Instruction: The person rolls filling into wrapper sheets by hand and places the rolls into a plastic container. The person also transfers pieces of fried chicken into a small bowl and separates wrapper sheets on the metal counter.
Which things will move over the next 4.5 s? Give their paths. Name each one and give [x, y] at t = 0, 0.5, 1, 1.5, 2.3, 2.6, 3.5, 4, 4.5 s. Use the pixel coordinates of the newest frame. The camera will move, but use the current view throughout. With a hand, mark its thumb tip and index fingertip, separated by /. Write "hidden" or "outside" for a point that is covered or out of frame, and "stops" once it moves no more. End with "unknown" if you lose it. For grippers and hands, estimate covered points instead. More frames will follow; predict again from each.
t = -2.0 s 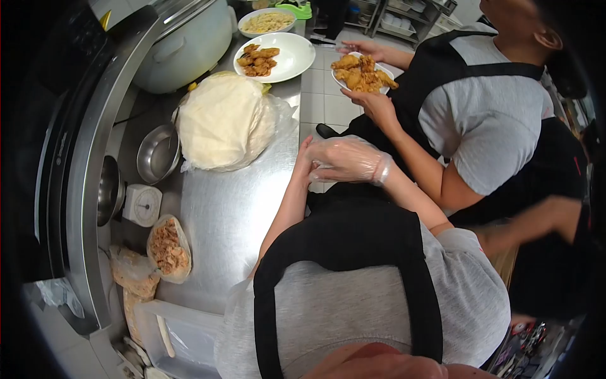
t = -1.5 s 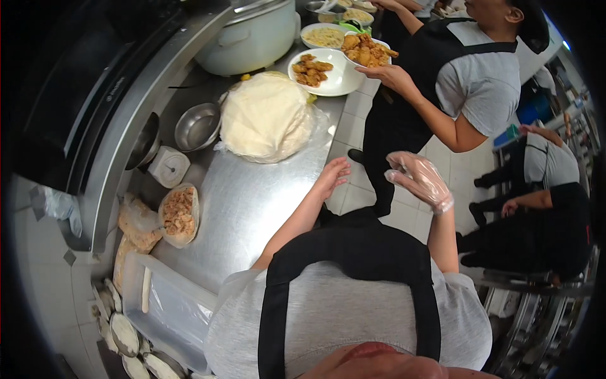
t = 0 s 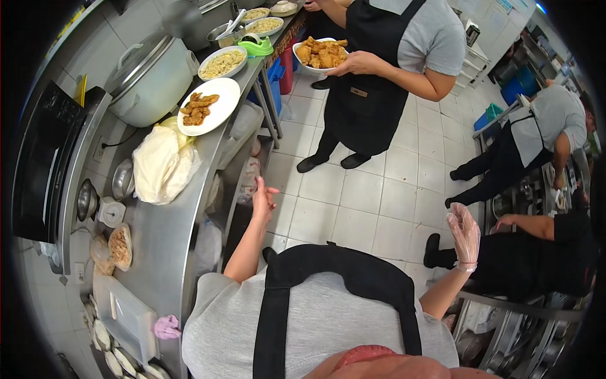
left hand: [262, 178]/[273, 187] [304, 152]/[309, 160] [311, 173]/[303, 177] [389, 127]/[383, 125] [409, 56]/[407, 56] [406, 49]/[403, 49] [404, 51]/[402, 50] [406, 49]/[405, 48] [422, 39]/[421, 38]
right hand: [450, 217]/[454, 207] [458, 186]/[460, 180] [476, 126]/[477, 124] [481, 93]/[480, 91] [468, 55]/[467, 56] [456, 52]/[455, 52] [431, 55]/[429, 54] [426, 53]/[424, 53] [410, 32]/[407, 37]

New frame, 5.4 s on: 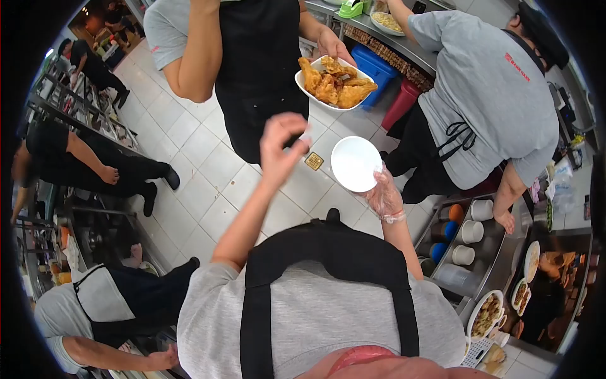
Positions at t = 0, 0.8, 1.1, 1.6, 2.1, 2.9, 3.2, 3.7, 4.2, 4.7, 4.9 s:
small white bowl: [356, 163] [367, 131] [359, 132] [350, 130] [358, 136] [362, 130] [362, 129] [356, 126] [355, 120] [310, 154] [284, 160]
small fried chicken piece: hidden hidden [323, 74] [331, 73] [356, 141] [360, 136] [360, 134] [355, 132] [354, 126] [310, 164] [286, 171]
large fried chicken piece: hidden hidden hidden hidden [337, 69] [344, 68] [342, 69] [337, 61] [346, 57] [310, 147] [279, 157]
left hand: [310, 144]/[308, 128] [330, 68]/[328, 63] [324, 80]/[317, 72] [330, 65]/[323, 59] [298, 83]/[298, 73] [330, 72]/[331, 70] [328, 70]/[328, 68] [324, 59]/[326, 56] [329, 51]/[334, 44] [295, 150]/[293, 141] [247, 151]/[242, 144]
right hand: [377, 171]/[365, 155] [383, 135]/[378, 125] [377, 135]/[371, 126] [368, 134]/[363, 124] [371, 139]/[367, 130] [374, 135]/[372, 125] [375, 132]/[371, 123] [369, 131]/[366, 120] [367, 123]/[366, 115] [323, 149]/[316, 139] [298, 153]/[288, 147]

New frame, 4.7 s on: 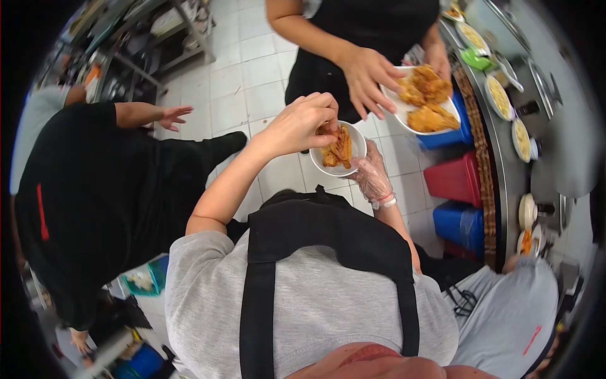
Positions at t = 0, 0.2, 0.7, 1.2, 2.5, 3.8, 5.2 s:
small white bowl: [338, 149] [312, 136] [247, 58] [267, 12] outside hidden [463, 1]
small fried chicken piece: [330, 158] [305, 147] [239, 62] [258, 12] outside hidden hidden
large fried chicken piece: [340, 144] [308, 130] [241, 47] [265, 2] outside hidden hidden
left hand: [325, 135]/[328, 125] [279, 103]/[280, 93] [219, 55]/[230, 45] [248, 9]/[257, 3] outside [467, 2]/[469, 2] outside
right hand: [352, 154]/[355, 140] [326, 140]/[325, 127] [254, 54]/[260, 52] [280, 3]/[286, 7] [419, 2]/[422, 8] outside outside

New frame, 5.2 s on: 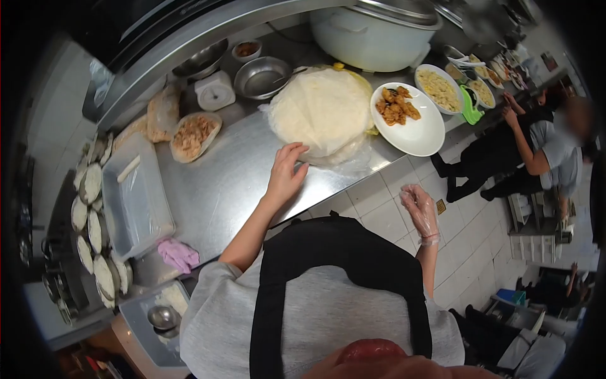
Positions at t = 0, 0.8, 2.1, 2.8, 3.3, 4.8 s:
pink cloth: [178, 254] [219, 208] [198, 201] stops
left hand: [305, 166]/[306, 148] [220, 223]/[216, 204] [328, 143]/[327, 124] [320, 142]/[324, 135] [301, 156]/[304, 140] unknown
right hand: [402, 197]/[404, 191] [327, 168]/[327, 160] [405, 183]/[406, 179] [404, 166]/[404, 158] [358, 168]/[359, 159] [366, 145]/[365, 142]

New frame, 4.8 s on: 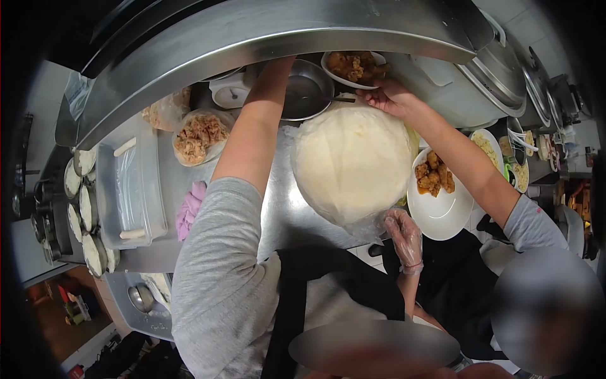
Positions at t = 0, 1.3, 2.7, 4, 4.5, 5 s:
thin round wrapper sheet: hidden hidden [367, 185] [251, 226] [260, 227] [278, 205]
thin round wrapper sheet: hidden hidden hidden hidden [303, 221] [340, 193]
right hand: [388, 221]/[388, 214] [395, 230]/[396, 224] [450, 315]/[453, 299] [259, 222]/[263, 214] [330, 209]/[326, 200] [374, 150]/[369, 141]

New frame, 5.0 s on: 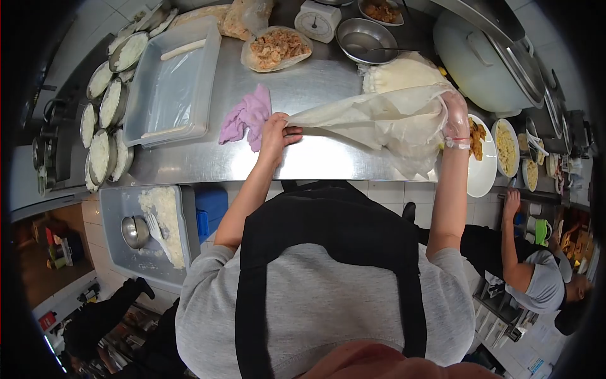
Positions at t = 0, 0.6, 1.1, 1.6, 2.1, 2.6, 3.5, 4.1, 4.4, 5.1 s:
pink cloth: [246, 117] [246, 117] [246, 117] [246, 117] [243, 123] [210, 151] stops
thin round wrapper sheet: [350, 116] [367, 124] [359, 122] [320, 104] [307, 112] [307, 114] [302, 126] [313, 120] [308, 115] [308, 115]
thin round wrapper sheet: [407, 118] [409, 109] [398, 127] [416, 111] [417, 101] [412, 99] stops
left hand: [285, 120]/[291, 115] [355, 105]/[349, 91] [345, 96]/[338, 91] [291, 72]/[294, 77] [262, 104]/[258, 93] [260, 106]/[262, 92] [260, 131]/[250, 111] [288, 133]/[289, 116] [269, 121]/[268, 107] [257, 65]/[258, 65]
right hand: [440, 90]/[435, 83] [405, 86]/[410, 68] [395, 101]/[401, 99] [450, 86]/[450, 92] [452, 89]/[457, 90] [316, 142]/[314, 134] [347, 123]/[346, 112] [338, 126]/[336, 117] [332, 92]/[334, 86] [276, 63]/[269, 36]

